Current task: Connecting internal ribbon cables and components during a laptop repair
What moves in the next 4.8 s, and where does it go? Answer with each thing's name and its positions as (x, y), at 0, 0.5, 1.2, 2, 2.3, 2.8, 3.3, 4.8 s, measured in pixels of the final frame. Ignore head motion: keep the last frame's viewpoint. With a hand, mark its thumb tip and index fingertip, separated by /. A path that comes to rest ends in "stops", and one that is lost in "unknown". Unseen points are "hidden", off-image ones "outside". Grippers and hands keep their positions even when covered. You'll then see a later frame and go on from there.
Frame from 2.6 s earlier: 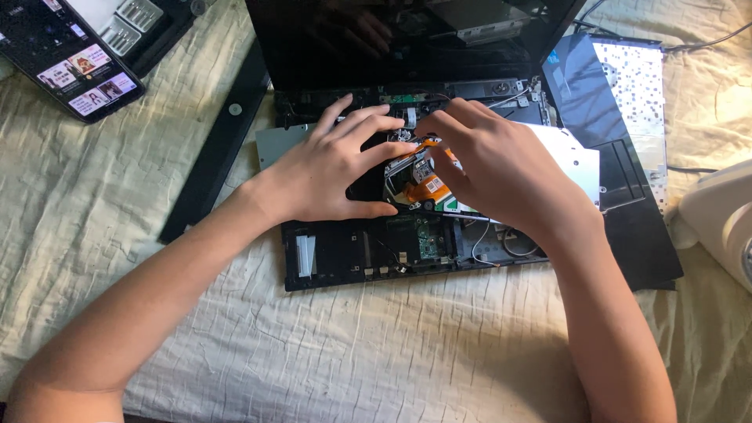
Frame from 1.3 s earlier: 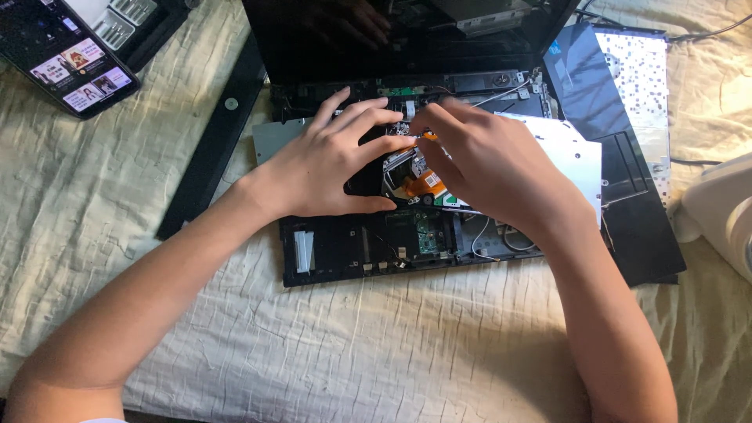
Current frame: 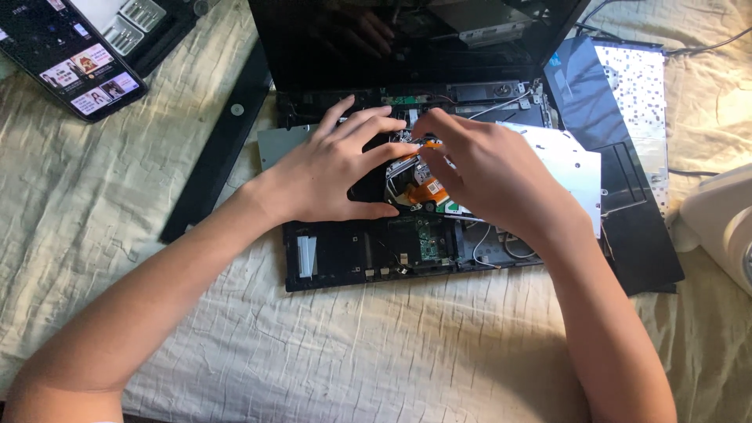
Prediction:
left hand: (398, 214)/(413, 152) (401, 218)/(410, 133) (401, 216)/(405, 138) (399, 218)/(404, 134) (364, 159)/(387, 77) (348, 96)/(365, 107) (404, 217)/(407, 124) (397, 217)/(402, 164)
right hand: (424, 155)/(421, 139) (429, 159)/(420, 133) (410, 153)/(411, 137) (407, 150)/(403, 135) (409, 152)/(405, 135) (399, 154)/(408, 146) (407, 152)/(406, 133) (410, 167)/(416, 150)

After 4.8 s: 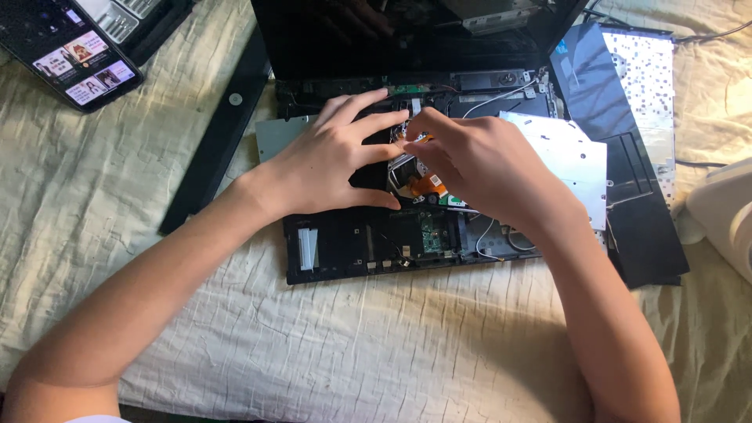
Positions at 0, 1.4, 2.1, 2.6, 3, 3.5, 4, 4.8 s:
small precision screwdriver: hidden (453, 124) (454, 124) (451, 125) (445, 126) (440, 122) stops
left hand: (398, 208)/(403, 154) (398, 210)/(407, 142) (397, 209)/(415, 155) stops
right hand: (411, 157)/(418, 139) (429, 128)/(442, 128) (428, 128)/(443, 127) (424, 131)/(441, 127) (423, 128)/(443, 132) (427, 120)/(448, 130) (428, 127)/(423, 113) (428, 130)/(418, 81)

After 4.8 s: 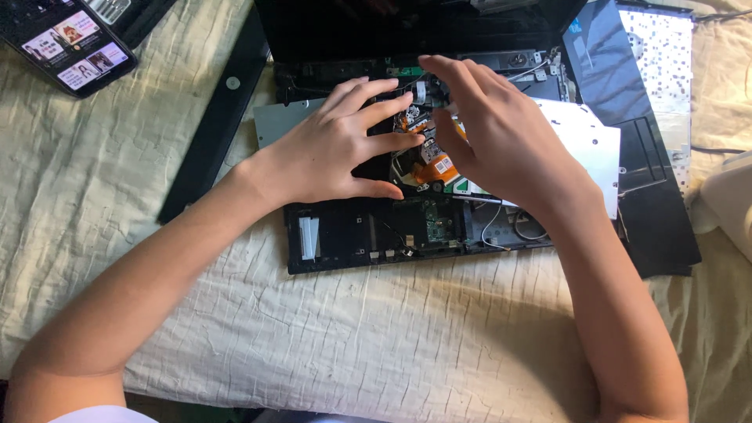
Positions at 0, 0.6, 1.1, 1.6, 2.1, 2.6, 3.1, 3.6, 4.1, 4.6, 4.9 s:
small precision screwdriver: (444, 103) (441, 102) (439, 101) (442, 102) (458, 97) (449, 98) (454, 96) (458, 95) (462, 93) stops
left hand: (402, 197)/(419, 143) (401, 196)/(420, 139) (402, 196)/(421, 140) (404, 202)/(406, 113) (404, 197)/(410, 129) (403, 199)/(409, 129) (405, 200)/(410, 88) (403, 197)/(406, 93) stops
right hand: (435, 113)/(424, 60) (437, 118)/(425, 83) (439, 115)/(427, 84) (426, 119)/(435, 85) (436, 108)/(440, 88) (431, 112)/(437, 91) (433, 99)/(430, 85) (425, 97)/(430, 74) (438, 85)/(440, 72) (443, 93)/(437, 70) (443, 80)/(446, 53)

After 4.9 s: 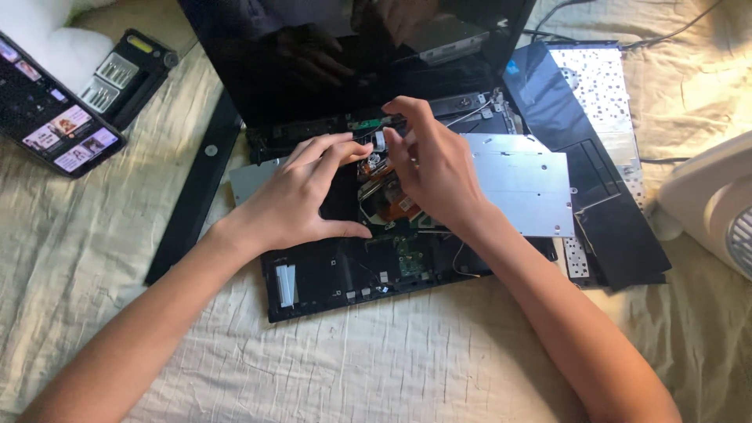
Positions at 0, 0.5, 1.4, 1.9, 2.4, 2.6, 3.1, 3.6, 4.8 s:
small precision screwdriver: (408, 139) (408, 146) (407, 146) (405, 147) (403, 152) stops
left hand: (368, 235)/(365, 149) (370, 237)/(365, 150) (370, 239)/(365, 152) (369, 239)/(367, 174) (369, 237)/(368, 177) (370, 236)/(367, 177) (370, 237)/(367, 179) (370, 239)/(367, 155) (370, 239)/(365, 152)
right hand: (388, 134)/(388, 111) (391, 139)/(386, 113) (397, 148)/(382, 124) (384, 144)/(385, 131) (381, 150)/(377, 134) (380, 150)/(372, 132) (380, 150)/(379, 131) (379, 151)/(377, 132) (384, 151)/(372, 134)

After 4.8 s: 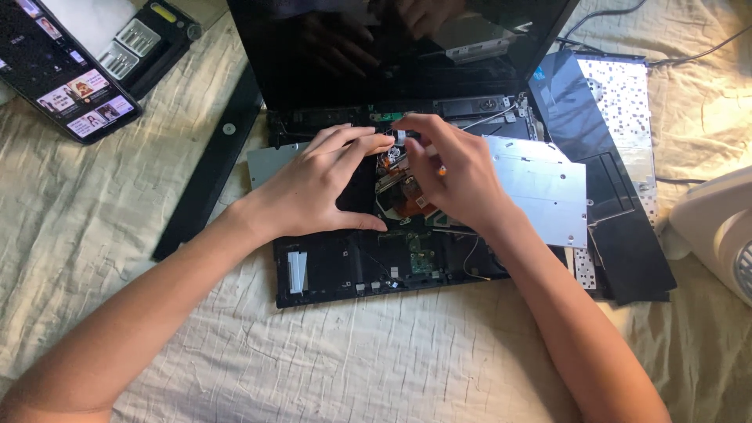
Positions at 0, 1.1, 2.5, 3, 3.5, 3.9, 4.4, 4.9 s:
small precision screwdriver: (430, 150) (414, 156) hidden hidden hidden hidden hidden hidden
left hand: (385, 232)/(389, 143) (384, 232)/(388, 143) (385, 236)/(379, 166) (382, 243)/(375, 167) (382, 236)/(370, 174) stops
right hand: (409, 144)/(398, 126) (395, 150)/(387, 130) (378, 156)/(365, 127) (378, 161)/(374, 144) (381, 159)/(374, 147) (381, 160)/(367, 132) (389, 156)/(387, 146) (392, 160)/(385, 150)

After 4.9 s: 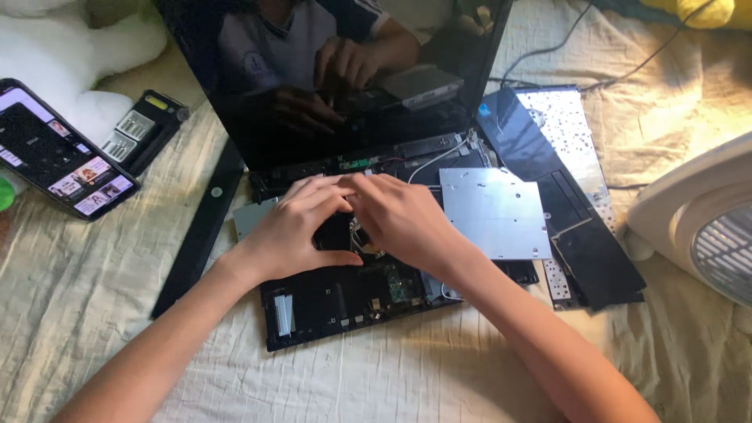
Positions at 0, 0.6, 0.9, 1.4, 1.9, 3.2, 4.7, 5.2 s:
small precision screwdriver: hidden (465, 151) (452, 169) (429, 175) (426, 175) (417, 175) (413, 170) (366, 170)
left hand: (362, 264)/(344, 216) (358, 264)/(355, 209) (359, 263)/(354, 209) (359, 264)/(358, 194) (364, 266)/(360, 193) (360, 266)/(351, 187) stops
right hand: (356, 202)/(349, 194) (438, 160)/(436, 150) (430, 182)/(431, 181) (409, 185)/(416, 181) (415, 186)/(415, 181) (412, 186)/(397, 175) (408, 182)/(396, 172) (352, 179)/(353, 176)

